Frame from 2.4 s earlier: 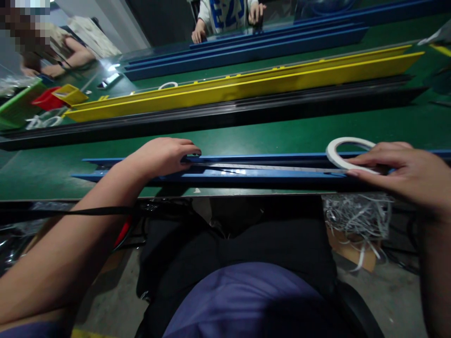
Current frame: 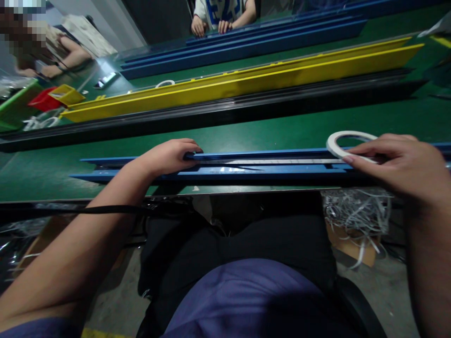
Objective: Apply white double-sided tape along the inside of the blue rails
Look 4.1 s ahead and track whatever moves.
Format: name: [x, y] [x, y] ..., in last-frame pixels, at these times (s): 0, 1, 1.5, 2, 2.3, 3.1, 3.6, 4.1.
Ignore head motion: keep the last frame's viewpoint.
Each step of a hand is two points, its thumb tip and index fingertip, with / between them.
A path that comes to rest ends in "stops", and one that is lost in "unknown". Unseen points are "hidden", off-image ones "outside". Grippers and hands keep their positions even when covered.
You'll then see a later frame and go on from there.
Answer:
long blue channel rail: [310, 164] [313, 164] [313, 163] [311, 161] [308, 164] [292, 164] [285, 165] [272, 162]
left hand: [199, 162]/[201, 158] [215, 162]/[213, 162] [223, 162]/[221, 161] [235, 161]/[235, 160] [241, 159]/[248, 150] [252, 159]/[254, 149] stops
right hand: [348, 156]/[349, 154] [341, 156]/[349, 152] stops

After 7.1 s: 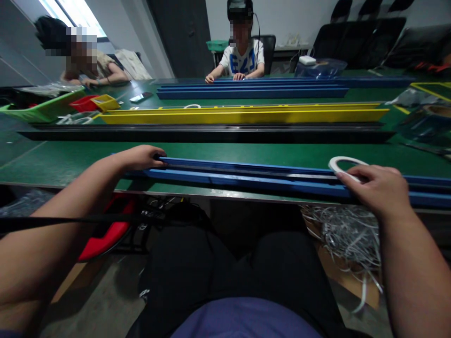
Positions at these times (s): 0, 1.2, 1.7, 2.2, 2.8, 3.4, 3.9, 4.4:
white double-sided tape roll: [350, 168] [291, 170] [342, 170] [363, 173] [370, 172] stops
long blue channel rail: [285, 181] hidden hidden [215, 179] [229, 182] [235, 182] [240, 182] [243, 182]
right hand: [338, 174]/[347, 176] [275, 181]/[288, 183] [334, 176]/[338, 179] [360, 177]/[363, 179] [357, 180]/[363, 186] stops

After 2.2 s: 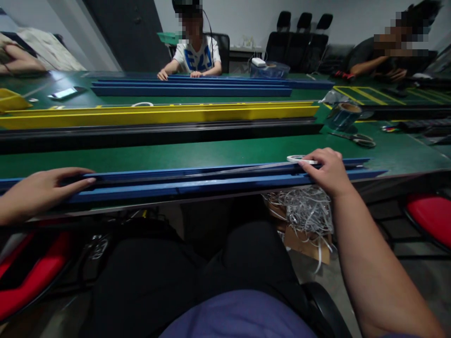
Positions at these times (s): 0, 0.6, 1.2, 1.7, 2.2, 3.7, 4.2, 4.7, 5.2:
long blue channel rail: [178, 183] [190, 184] [196, 183] [202, 182] [205, 181] [211, 180] [211, 180] [211, 180] [205, 179]
left hand: [98, 178]/[96, 177] [169, 176]/[169, 171] [175, 177]/[178, 171] [182, 176]/[184, 171] [188, 176]/[190, 172] [209, 175]/[213, 173] [220, 174]/[222, 171] [224, 173]/[224, 173] [227, 172]/[226, 168]

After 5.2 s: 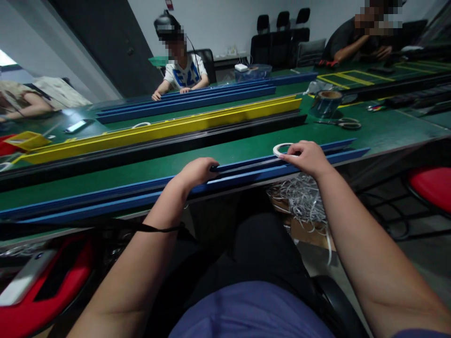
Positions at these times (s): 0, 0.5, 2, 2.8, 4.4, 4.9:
white double-sided tape roll: [285, 150] [286, 148] [314, 145] [325, 148] hidden [327, 151]
long blue channel rail: [201, 181] [202, 181] [148, 194] [143, 194] [141, 195] [156, 188]
left hand: [219, 172]/[219, 168] [219, 173]/[219, 170] [170, 185]/[166, 183] [168, 186]/[165, 183] [167, 181]/[177, 180] [179, 175]/[194, 179]
right hand: [279, 155]/[288, 159] [279, 153]/[288, 155] [308, 148]/[317, 150] [316, 151]/[323, 156] unknown

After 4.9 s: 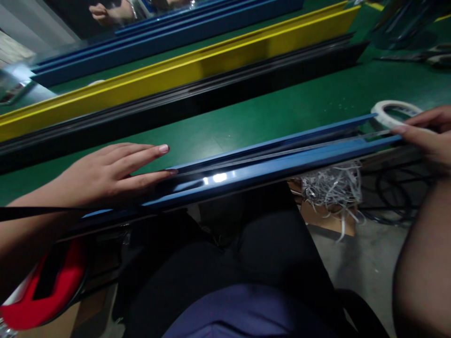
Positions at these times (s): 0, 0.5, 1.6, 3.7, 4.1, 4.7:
white double-sided tape roll: [400, 117] [402, 118] [397, 119] hidden [401, 116] [389, 110]
long blue channel rail: [85, 210] hidden [138, 194] [59, 214] [54, 217] [54, 216]
right hand: [395, 129]/[400, 121] [388, 130]/[393, 124] [380, 133]/[385, 132] unknown

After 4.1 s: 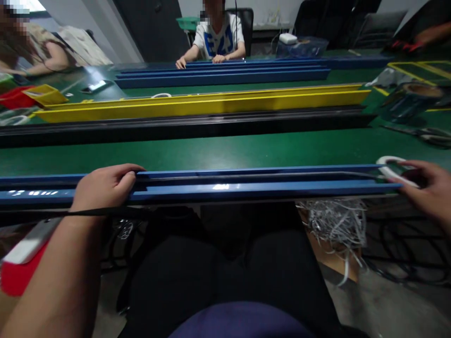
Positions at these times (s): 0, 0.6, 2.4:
white double-sided tape roll: [400, 172] [390, 165] [402, 173]
right hand: [384, 179]/[392, 165] [376, 181]/[371, 177] [392, 183]/[391, 176]

